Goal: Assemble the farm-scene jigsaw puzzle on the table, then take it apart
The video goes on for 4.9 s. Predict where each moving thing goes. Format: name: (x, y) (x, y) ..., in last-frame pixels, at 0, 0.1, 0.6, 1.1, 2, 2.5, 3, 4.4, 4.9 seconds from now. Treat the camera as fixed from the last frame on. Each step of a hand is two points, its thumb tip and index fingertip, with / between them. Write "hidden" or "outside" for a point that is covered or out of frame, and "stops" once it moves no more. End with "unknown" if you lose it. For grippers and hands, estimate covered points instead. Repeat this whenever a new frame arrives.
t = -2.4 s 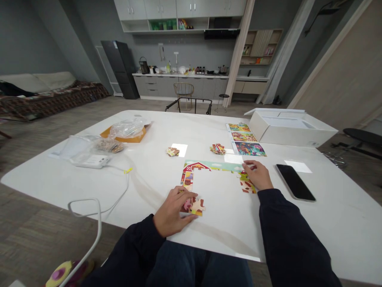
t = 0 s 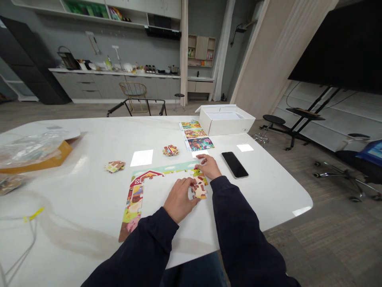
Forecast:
cow-pattern puzzle edge piece: (199, 191) (200, 191) (199, 191) (198, 192) (189, 199) (192, 201) (193, 210) stops
left hand: (197, 197)/(197, 187) (196, 197)/(197, 189) (192, 196)/(197, 188) (191, 197)/(197, 189) (183, 206)/(185, 192) (187, 210)/(187, 195) (187, 221)/(186, 203) (186, 221)/(188, 206) (110, 163)/(109, 160)

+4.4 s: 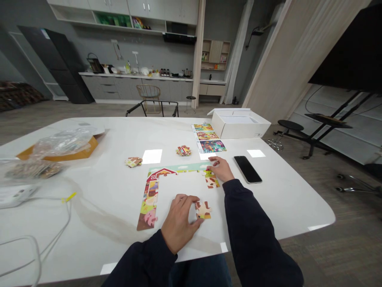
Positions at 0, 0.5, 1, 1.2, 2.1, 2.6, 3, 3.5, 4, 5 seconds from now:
cow-pattern puzzle edge piece: (203, 210) (204, 211) (204, 211) (204, 211) (204, 211) (204, 211) (204, 211) (203, 211) (221, 196) (220, 194)
left hand: (199, 220)/(202, 205) (132, 159)/(131, 156) (139, 161)/(138, 160) (139, 161)/(138, 161) (140, 163)/(138, 162) (140, 164)/(140, 159) (139, 165)/(140, 160) (200, 220)/(203, 209) (215, 204)/(220, 198) (217, 201)/(221, 193)

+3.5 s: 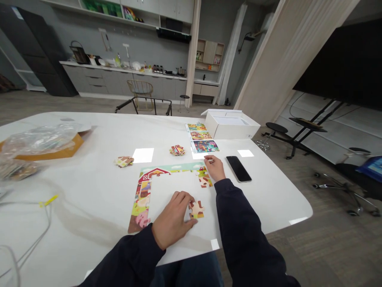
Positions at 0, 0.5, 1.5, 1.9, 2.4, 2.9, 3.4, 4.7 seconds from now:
cow-pattern puzzle edge piece: (196, 210) (213, 195) (213, 193) (213, 193) (212, 196) (208, 200) (210, 193) (209, 193)
left hand: (194, 219)/(197, 208) (209, 202)/(213, 197) (210, 199)/(214, 192) (211, 200)/(213, 192) (210, 203)/(212, 195) (208, 207)/(208, 194) (208, 199)/(209, 193) (172, 171)/(174, 166)
right hand: (206, 160)/(204, 158) (204, 171)/(202, 158) (202, 172)/(201, 158) (202, 172)/(201, 159) (202, 172)/(201, 158) (202, 172)/(201, 158) (202, 171)/(201, 159) (202, 167)/(202, 159)

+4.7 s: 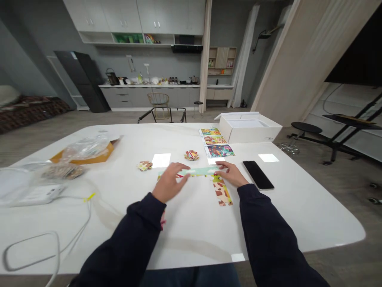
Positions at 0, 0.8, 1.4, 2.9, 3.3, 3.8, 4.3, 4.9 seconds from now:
green fence puzzle corner piece: (144, 165) (144, 166) (143, 163) (230, 215) stops
left hand: (185, 175)/(188, 171) (145, 171)/(145, 164) (150, 169)/(144, 160) (230, 222)/(234, 215) (229, 220)/(236, 215) (230, 223)/(237, 217) (141, 167)/(138, 164) (142, 168)/(141, 162)

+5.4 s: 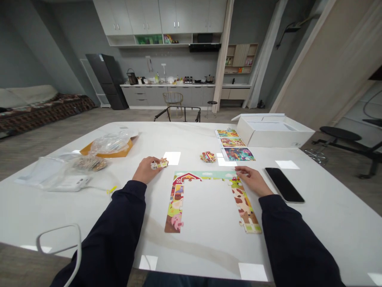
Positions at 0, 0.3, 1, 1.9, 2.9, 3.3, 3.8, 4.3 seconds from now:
white fence puzzle edge piece: (161, 163) (234, 218) (241, 226) (239, 225) (236, 225) stops
fence and grass puzzle edge piece: hidden (165, 163) (165, 163) (165, 163) (161, 163) (227, 224) (222, 224) (222, 224)
left hand: (163, 166)/(160, 162) (224, 219)/(230, 211) (235, 233)/(249, 227) (235, 234)/(249, 228) (163, 164)/(160, 162) (222, 230)/(231, 221) (217, 231)/(226, 220) (216, 231)/(227, 222)

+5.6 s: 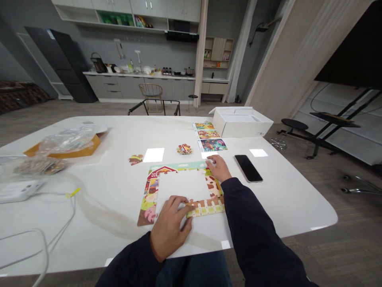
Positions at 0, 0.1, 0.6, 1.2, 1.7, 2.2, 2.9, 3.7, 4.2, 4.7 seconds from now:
brown and green puzzle edge piece: (137, 159) (137, 159) (137, 159) (136, 157) (135, 158) (137, 157) (178, 212) stops
pink pig puzzle edge piece: hidden hidden hidden hidden hidden hidden (133, 160) (133, 160) (132, 159) (149, 179)
left hand: (188, 217)/(199, 206) (188, 217)/(198, 204) (190, 218)/(199, 213) (132, 159)/(133, 156) (137, 161)/(132, 153) (140, 161)/(135, 155) (174, 221)/(182, 215) (175, 224)/(182, 215) (140, 165)/(137, 156) (150, 181)/(151, 174)

